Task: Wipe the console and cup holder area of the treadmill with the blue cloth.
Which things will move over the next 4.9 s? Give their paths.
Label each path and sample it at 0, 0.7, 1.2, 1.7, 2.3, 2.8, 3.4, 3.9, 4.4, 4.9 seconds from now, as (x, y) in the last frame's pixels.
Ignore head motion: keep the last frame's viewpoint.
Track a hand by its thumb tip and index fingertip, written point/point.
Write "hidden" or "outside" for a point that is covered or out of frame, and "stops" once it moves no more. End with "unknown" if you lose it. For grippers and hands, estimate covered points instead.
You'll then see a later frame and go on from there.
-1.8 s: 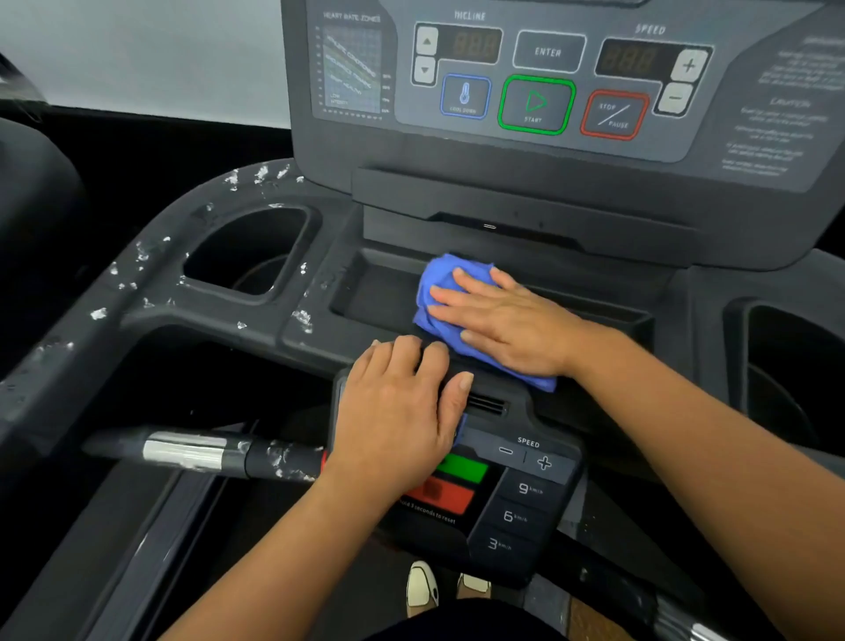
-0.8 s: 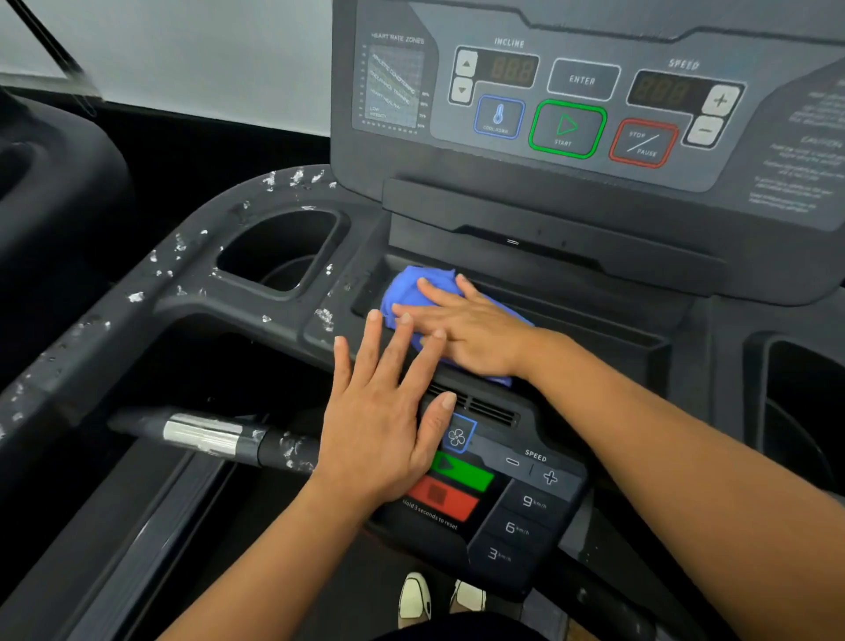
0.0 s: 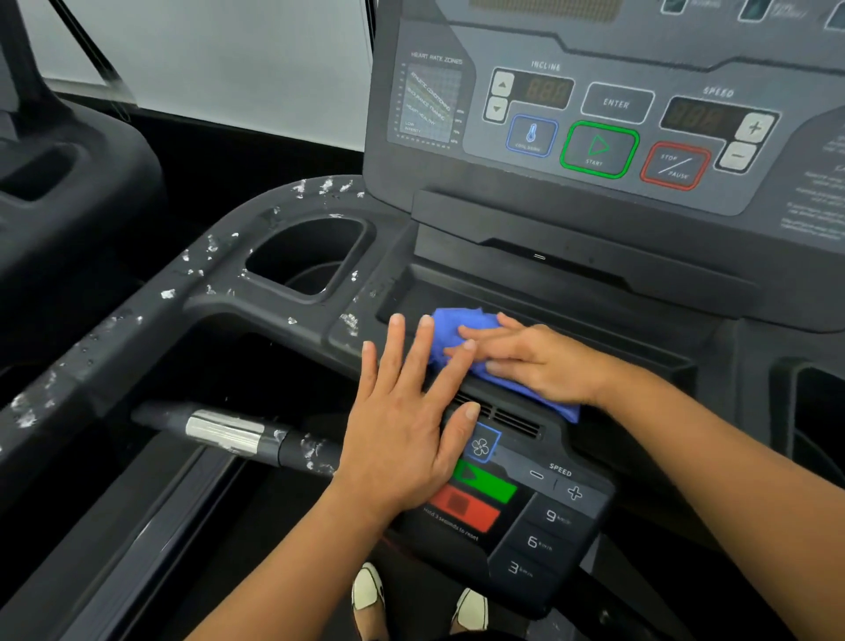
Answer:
blue cloth: (469, 341) (440, 287) (421, 278) (415, 290) (404, 323) (370, 313) (388, 288) (374, 292) (384, 288) (377, 294)
left hand: (470, 398)/(465, 342) (461, 411)/(444, 345) (455, 421)/(437, 353) (456, 422)/(438, 355) (381, 288)/(393, 286) (342, 281)/(325, 227) (404, 291)/(400, 251) (390, 300)/(392, 260) (406, 291)/(397, 251) (389, 305)/(394, 264)
right hand: (481, 364)/(445, 351) (433, 321)/(424, 278) (414, 319)/(403, 282) (411, 324)/(390, 308) (389, 258)/(366, 256) (428, 283)/(404, 263) (411, 342)/(418, 298) (442, 344)/(438, 301) (439, 344)/(438, 300) (434, 344)/(437, 298)

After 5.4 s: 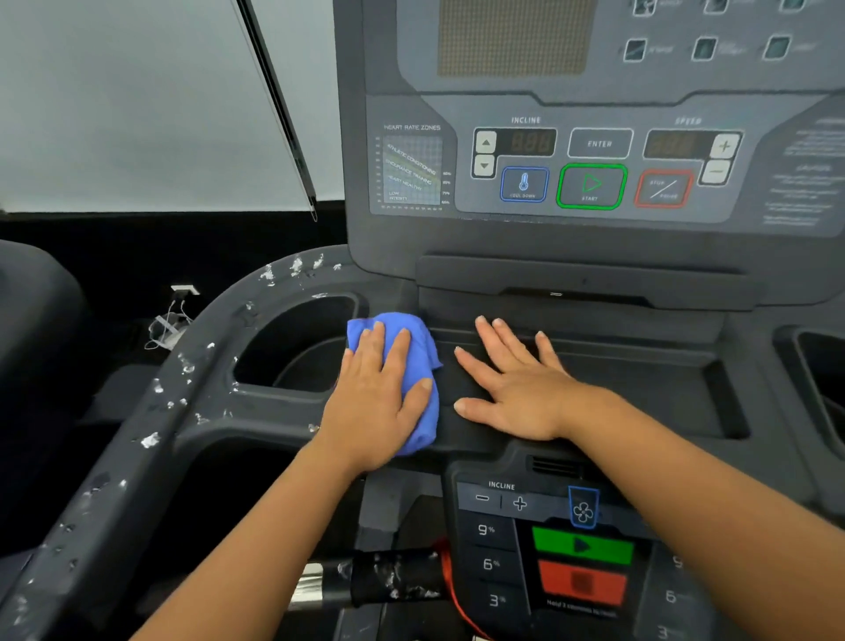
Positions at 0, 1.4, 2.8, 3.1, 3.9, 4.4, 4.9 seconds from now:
blue cloth: (401, 371) (399, 359) (394, 350) (386, 384) (387, 393) (399, 358) (390, 367)
left hand: (423, 383)/(400, 329) (417, 369)/(401, 322) (417, 354)/(398, 308) (407, 395)/(388, 338) (417, 403)/(384, 349) (431, 370)/(411, 319) (407, 371)/(391, 323)
right hand: (456, 404)/(455, 348) (440, 418)/(457, 351) (440, 424)/(467, 326) (441, 424)/(470, 335) (441, 424)/(470, 342) (439, 426)/(468, 344) (439, 416)/(457, 346)

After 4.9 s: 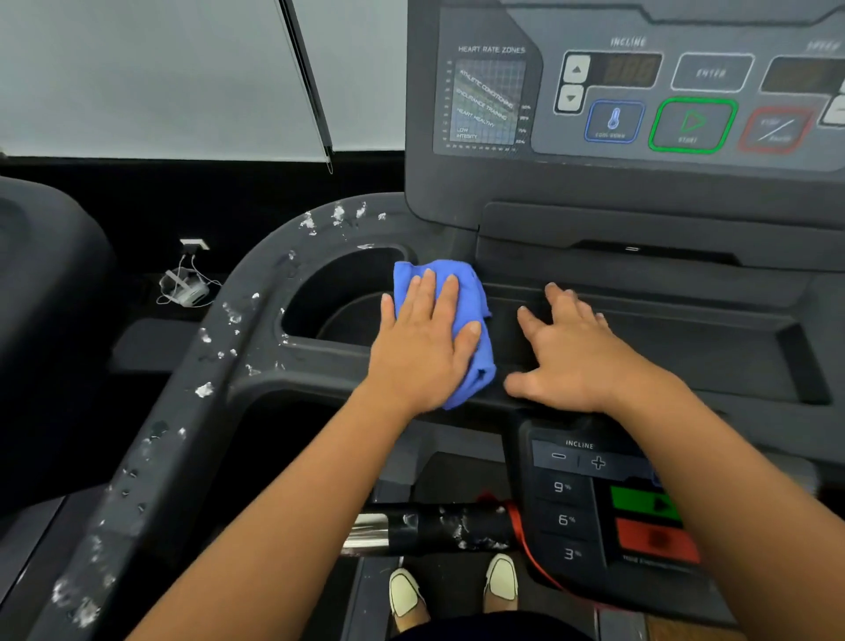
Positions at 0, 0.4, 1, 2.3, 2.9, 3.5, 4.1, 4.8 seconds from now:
blue cloth: (449, 322) (420, 373) (410, 331) (372, 333) (352, 332) (293, 349) (273, 345) (268, 332)
left hand: (472, 326)/(447, 276) (439, 382)/(435, 323) (282, 359)/(267, 327) (254, 381)/(229, 337) (251, 379)/(229, 336) (241, 375)/(226, 336) (236, 375)/(220, 339) (236, 376)/(219, 339)
right hand: (502, 373)/(516, 303) (418, 315)/(412, 291) (340, 405)/(367, 316) (334, 383)/(349, 325) (317, 384)/(333, 339) (289, 401)/(297, 359) (265, 373)/(269, 329) (263, 368)/(262, 323)

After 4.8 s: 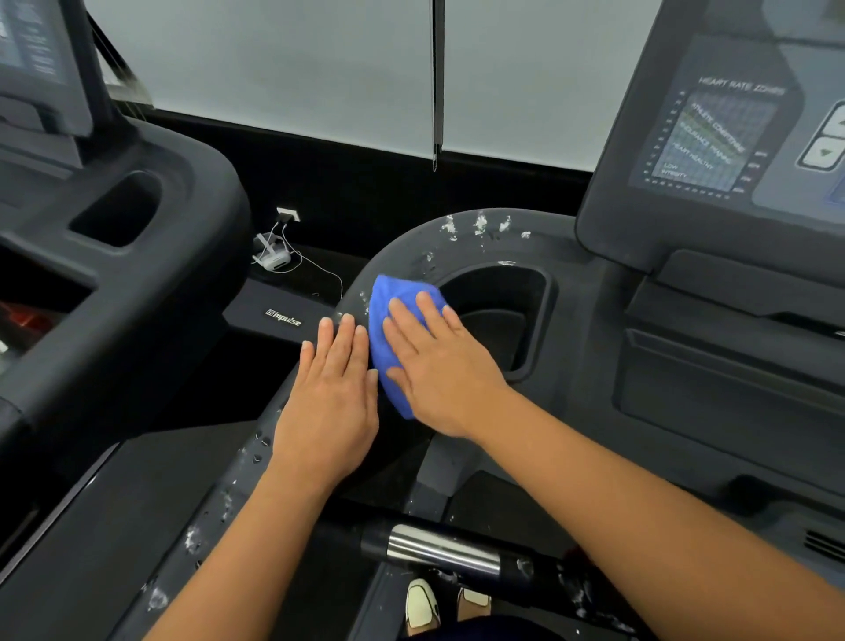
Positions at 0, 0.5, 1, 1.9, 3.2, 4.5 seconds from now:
blue cloth: (401, 330) (410, 352) (414, 344) (363, 332) (381, 291) (377, 312)
left hand: (372, 370)/(355, 327) (372, 366)/(355, 324) (374, 365)/(354, 325) (335, 332)/(339, 352) (432, 304)/(409, 258) (426, 341)/(403, 292)
right hand: (393, 367)/(394, 319) (418, 396)/(381, 355) (411, 384)/(404, 330) (362, 370)/(357, 293) (457, 391)/(469, 326) (474, 392)/(526, 337)

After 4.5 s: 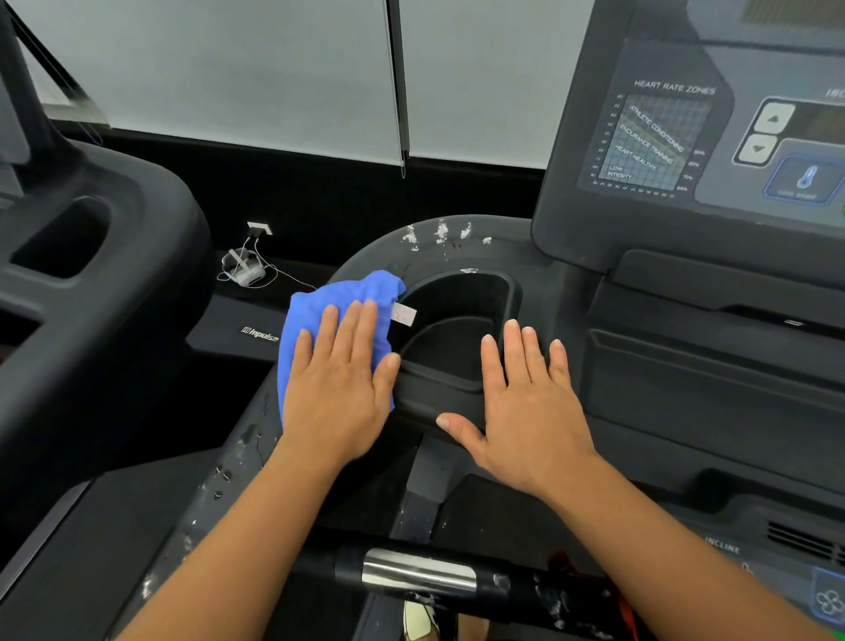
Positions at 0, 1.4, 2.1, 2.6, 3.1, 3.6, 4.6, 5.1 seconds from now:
blue cloth: (338, 330) (386, 271) (391, 273) (407, 262) (445, 257) (435, 273) (415, 278) (467, 273)
left hand: (390, 357)/(366, 308) (411, 274)/(428, 256) (421, 283)/(415, 247) (436, 269)/(430, 233) (467, 271)/(476, 241) (456, 284)/(460, 250) (427, 285)/(428, 261) (478, 273)/(489, 252)
right hand: (441, 406)/(492, 345) (438, 406)/(485, 333) (438, 405)/(483, 330) (437, 404)/(487, 353) (436, 404)/(488, 353) (437, 403)/(485, 326) (436, 405)/(483, 329) (435, 405)/(478, 333)

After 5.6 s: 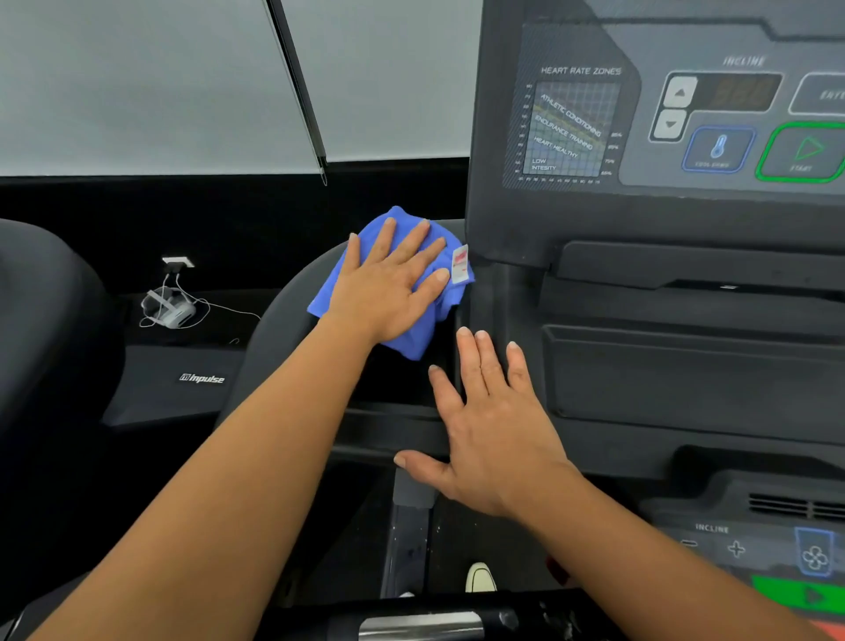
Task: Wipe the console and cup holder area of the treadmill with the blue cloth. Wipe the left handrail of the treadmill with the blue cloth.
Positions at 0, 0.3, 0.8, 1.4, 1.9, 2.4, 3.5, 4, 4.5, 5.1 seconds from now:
blue cloth: (396, 278) (361, 286) (324, 330) (335, 320) (386, 401) (374, 404) (287, 396) (271, 400) (274, 413) (280, 374)
left hand: (439, 273)/(440, 235) (374, 260)/(353, 227) (343, 331)/(329, 286) (357, 323)/(352, 283) (410, 427)/(397, 385) (389, 410)/(365, 376) (257, 509)/(196, 485) (251, 522)/(194, 486) stops
right hand: (401, 449)/(433, 352) (401, 447)/(432, 353) (397, 447)/(434, 353) (398, 449)/(434, 354) (424, 426)/(437, 334) (389, 376)/(391, 346) (273, 439)/(257, 369) (275, 441)/(250, 386) (293, 462)/(257, 416) (273, 405)/(264, 336)

